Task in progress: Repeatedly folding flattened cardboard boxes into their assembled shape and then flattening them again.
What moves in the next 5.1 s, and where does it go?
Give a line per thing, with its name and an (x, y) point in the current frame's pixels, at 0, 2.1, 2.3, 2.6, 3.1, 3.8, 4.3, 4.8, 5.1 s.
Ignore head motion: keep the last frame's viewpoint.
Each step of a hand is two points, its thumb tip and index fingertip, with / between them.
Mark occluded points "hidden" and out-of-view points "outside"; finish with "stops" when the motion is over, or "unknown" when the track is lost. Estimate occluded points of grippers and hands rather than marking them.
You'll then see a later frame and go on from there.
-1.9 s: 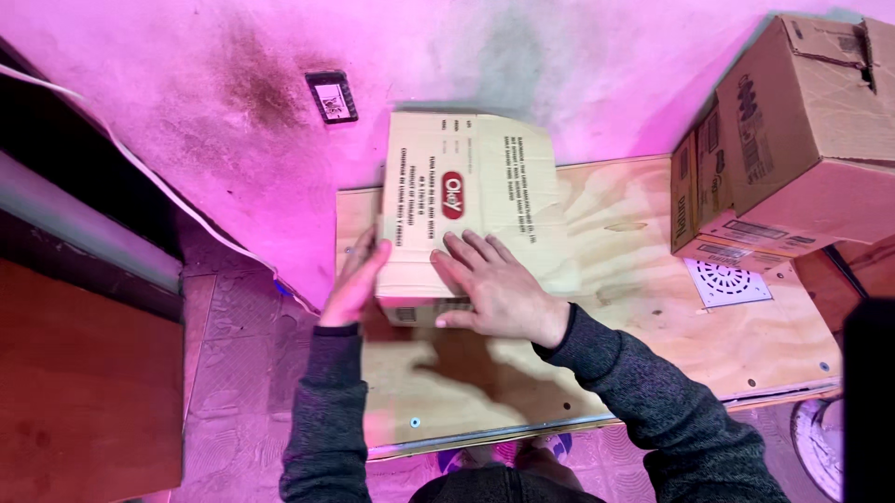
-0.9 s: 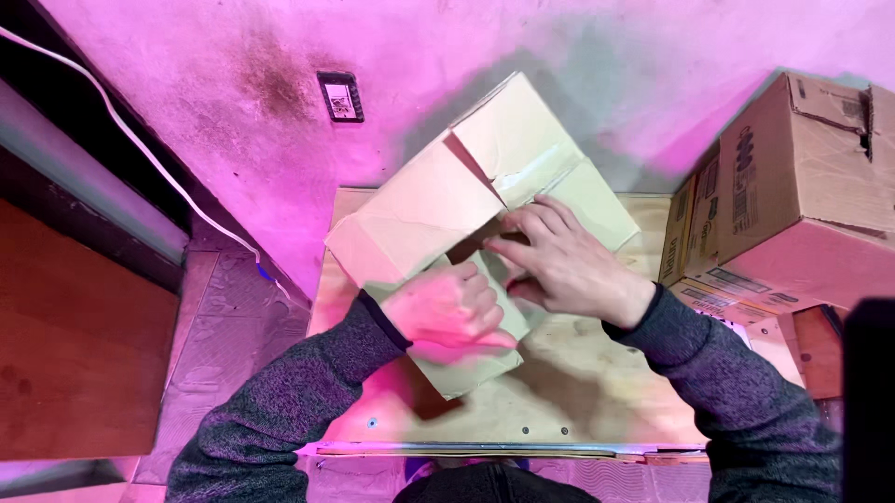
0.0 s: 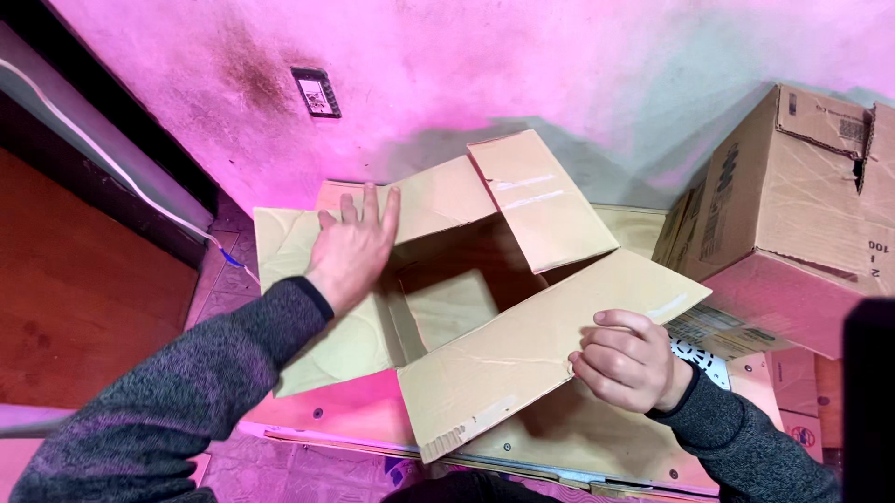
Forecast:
cream Okey cardboard box: (468, 291) (381, 260) (370, 262) (417, 292) (437, 270) (324, 311) stops
plain brown cardboard box: (797, 217) (797, 217) (797, 217) (797, 217) (797, 217) (815, 207) (571, 215) (450, 268) (438, 250)
right hand: (575, 359)/(577, 363) (384, 195)/(371, 191) (411, 259)/(413, 248) (550, 358)/(596, 353) (517, 281)/(544, 261) (858, 234)/(869, 216) (643, 218)/(642, 214) (526, 240)/(539, 253) (523, 252)/(543, 219)

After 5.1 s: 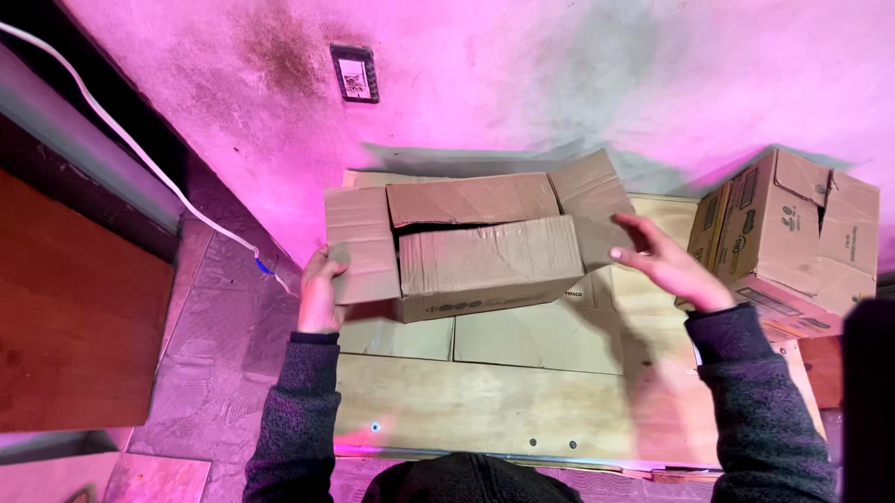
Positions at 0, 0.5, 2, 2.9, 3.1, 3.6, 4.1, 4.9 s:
plain brown cardboard box: (478, 245) (466, 207) (614, 247) (476, 222) (445, 218) (444, 256) (360, 258) (360, 258)
CadaDia cardboard box: (797, 238) (797, 238) (797, 238) (797, 238) (797, 238) (797, 238) (779, 238) (727, 213)
left hand: (336, 268)/(327, 246) (433, 320)/(454, 244) (634, 335)/(607, 293) (344, 268)/(342, 285) (363, 323)/(354, 318) (432, 284)/(422, 259) (595, 324)/(602, 279) (728, 305)/(759, 265)
right hand: (608, 252)/(616, 216) (465, 288)/(484, 221) (707, 272)/(718, 211) (700, 301)/(689, 270) (565, 289)/(537, 276) (490, 337)/(496, 305) (823, 312)/(845, 305) (829, 274)/(838, 250)

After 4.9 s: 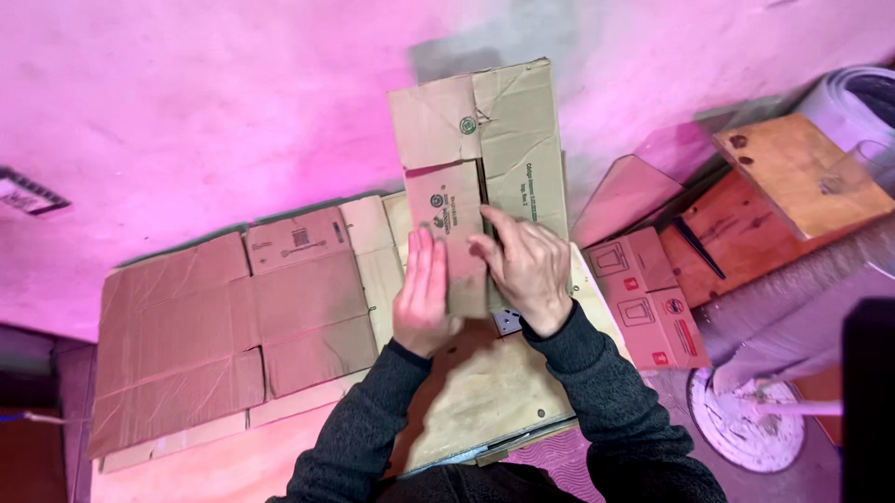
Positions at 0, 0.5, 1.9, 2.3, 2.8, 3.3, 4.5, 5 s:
CadaDia cardboard box: (482, 182) (267, 299) (320, 292) (305, 282) (268, 255) (290, 253) (266, 283) (199, 307)
Natura cardboard box: (449, 253) (449, 253) (449, 253) (449, 253) (449, 253) (449, 253) (449, 253) (465, 223)
left hand: (447, 287)/(442, 244) (232, 407)/(250, 403) (253, 354)/(247, 326) (257, 322)/(242, 300) (220, 212)/(243, 182) (176, 212)/(145, 198) (163, 373)/(153, 375) (289, 289)/(272, 263)
right hand: (475, 239)/(484, 210) (301, 380)/(316, 369) (298, 373)/(301, 336) (311, 344)/(301, 338) (323, 334)/(317, 343) (335, 264)/(329, 261) (281, 412)/(290, 380) (458, 263)/(467, 246)

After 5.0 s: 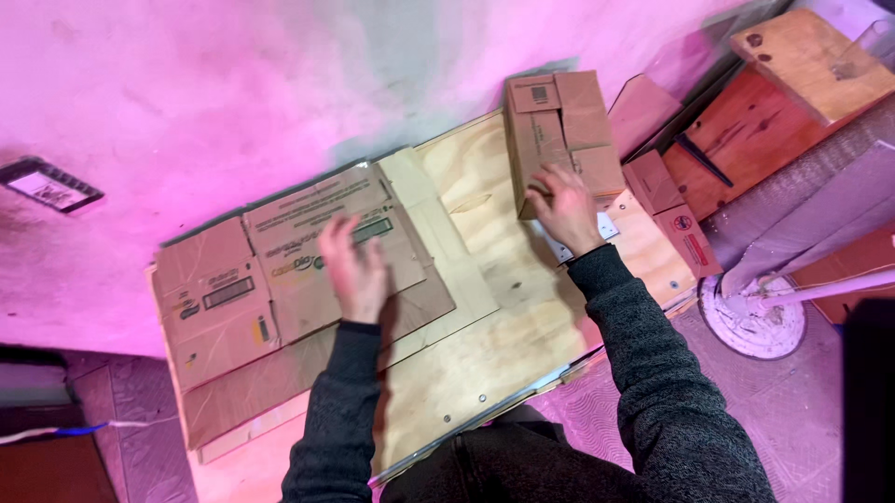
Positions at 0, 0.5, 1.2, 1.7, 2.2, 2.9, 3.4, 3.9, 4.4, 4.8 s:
Natura cardboard box: (562, 140) (526, 152) (419, 143) (333, 210) (308, 227) (356, 207) (334, 265) (340, 279) (323, 260) (313, 279)
left hand: (375, 241)/(357, 217) (545, 161)/(499, 119) (407, 184)/(340, 155) (261, 279)/(220, 240) (254, 317)/(198, 290) (321, 326)/(272, 293) (273, 345)/(251, 330) (234, 271)/(225, 264) (218, 321)/(217, 316) (231, 363)/(216, 360)
right hand: (526, 194)/(532, 176) (557, 195)/(563, 175) (445, 178)/(452, 77) (421, 160)/(388, 93) (332, 302)/(324, 297) (299, 293)/(284, 257) (305, 305)/(291, 277) (317, 322)/(297, 293) (302, 307)/(325, 294) (304, 298)/(310, 283)

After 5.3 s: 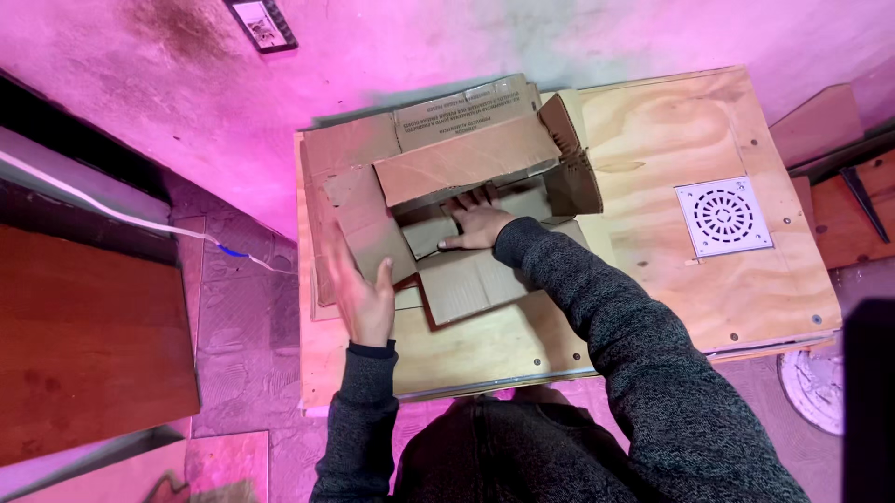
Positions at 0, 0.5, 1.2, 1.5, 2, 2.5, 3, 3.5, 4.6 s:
plain brown cardboard box: (324, 182) (324, 182) (324, 182) (324, 182) (324, 182) (324, 182) (324, 182) (324, 182) (431, 45)
CadaDia cardboard box: (447, 115) (447, 115) (447, 115) (447, 115) (447, 115) (447, 115) (447, 115) (447, 115) (435, 78)
Natura cardboard box: (461, 203) (493, 208) (468, 130) (456, 61) (426, 143) (422, 191) (462, 178) (467, 199) (443, 163)
left hand: (390, 255)/(334, 220) (421, 159)/(426, 148) (362, 102)/(364, 82) (352, 97)/(349, 71) (382, 227)/(361, 225) (399, 254)/(381, 247) (407, 248)/(397, 245) (350, 258)/(324, 238) (277, 165)/(234, 134)
right hand: (439, 248)/(451, 208) (475, 179)/(479, 178) (439, 199)/(470, 182) (469, 168)/(461, 150) (527, 218)/(533, 171) (547, 213)/(532, 201) (529, 274)/(511, 278) (543, 200)/(557, 166) (578, 143)/(614, 104)

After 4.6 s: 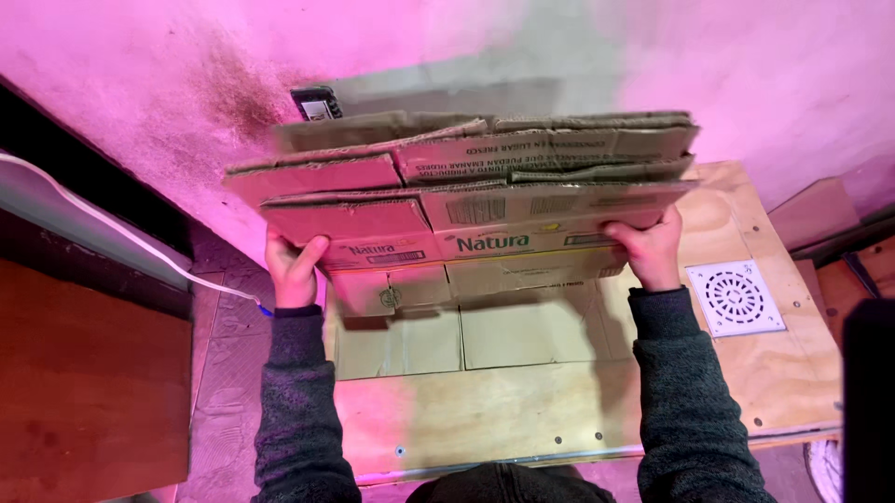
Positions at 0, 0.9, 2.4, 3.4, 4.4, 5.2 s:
plain brown cardboard box: (468, 142) (495, 194) (467, 342) (473, 333) stops
CadaDia cardboard box: (468, 168) (498, 223) (455, 195) (472, 188) stops
Natura cardboard box: (475, 240) (494, 273) (460, 266) (472, 252) (456, 255) (530, 227)
left hand: (324, 237)/(291, 208) (356, 280)/(302, 239) (368, 267)/(336, 281) (430, 252)/(433, 221) (390, 282)/(335, 274) (408, 278)/(381, 256)
right hand: (597, 227)/(628, 195) (605, 240)/(615, 205) (550, 252)/(579, 244) (588, 233)/(568, 217) (544, 277)/(556, 246) (648, 235)/(674, 203)

